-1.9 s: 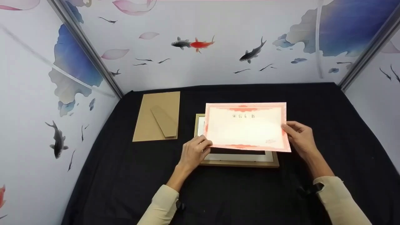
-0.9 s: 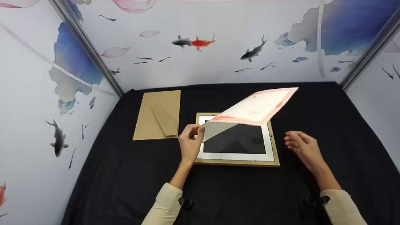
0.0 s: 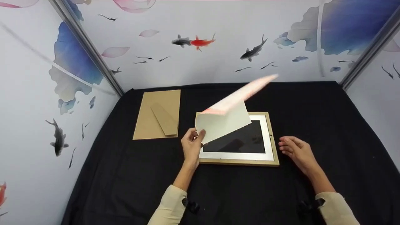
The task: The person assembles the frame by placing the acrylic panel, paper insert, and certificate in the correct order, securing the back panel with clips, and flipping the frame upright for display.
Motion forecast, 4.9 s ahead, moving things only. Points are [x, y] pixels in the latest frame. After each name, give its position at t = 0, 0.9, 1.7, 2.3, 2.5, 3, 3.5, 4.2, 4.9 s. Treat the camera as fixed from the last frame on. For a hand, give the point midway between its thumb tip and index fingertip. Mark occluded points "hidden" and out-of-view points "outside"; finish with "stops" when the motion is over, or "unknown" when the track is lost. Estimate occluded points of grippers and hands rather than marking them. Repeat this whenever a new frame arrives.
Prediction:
red-bordered certificate with white back: [230, 111] [206, 101] [221, 108] [229, 107] [235, 109] [237, 129] [239, 140] [233, 124] [235, 135]
left hand: [207, 132] [210, 137] [229, 143] [228, 149] [212, 149] [185, 135] [202, 138] [200, 123] [203, 133]
right hand: [284, 140] [267, 137] [253, 129] [263, 127] [270, 127] [277, 130] [276, 135] [269, 125] [271, 134]

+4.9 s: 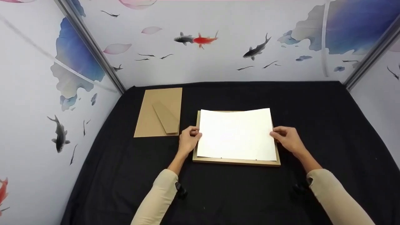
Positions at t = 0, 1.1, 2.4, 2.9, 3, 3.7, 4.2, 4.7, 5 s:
brown back panel with stand: [159, 112] [159, 112] [159, 112] [159, 112] [159, 112] [159, 112] [159, 112] [154, 110] [152, 98]
left hand: [204, 132] [201, 140] [201, 143] [193, 139] [188, 137] [173, 132] [174, 131] [170, 134] [168, 131]
right hand: [272, 133] [273, 141] stops

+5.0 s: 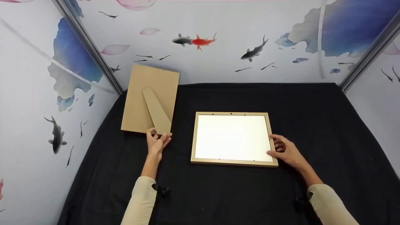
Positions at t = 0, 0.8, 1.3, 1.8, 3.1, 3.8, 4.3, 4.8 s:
brown back panel with stand: [151, 99] [148, 81] [160, 74] [189, 74] [227, 85] [233, 99] [234, 116] [238, 126]
left hand: [166, 132] [159, 130] [166, 126] [178, 128] [202, 134] [194, 126] [199, 127] [206, 132]
right hand: [271, 144] [271, 145] [270, 144] [271, 143] [273, 96] [268, 117] [269, 132] [272, 141]

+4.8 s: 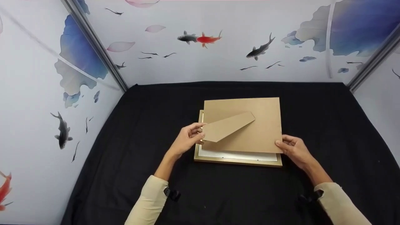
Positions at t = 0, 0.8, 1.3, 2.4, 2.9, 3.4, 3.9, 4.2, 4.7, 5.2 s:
brown back panel with stand: [242, 125] [242, 129] [242, 131] [237, 134] stops
left hand: [209, 130] [210, 132] [211, 130] [208, 129] [206, 139] [205, 145] stops

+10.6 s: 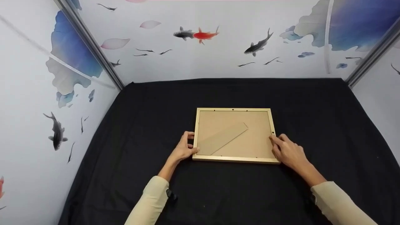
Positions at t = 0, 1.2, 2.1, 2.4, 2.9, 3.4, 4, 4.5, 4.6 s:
right hand: [273, 141] [256, 150] [256, 150] [256, 150] [256, 149] [256, 148] [255, 144] stops

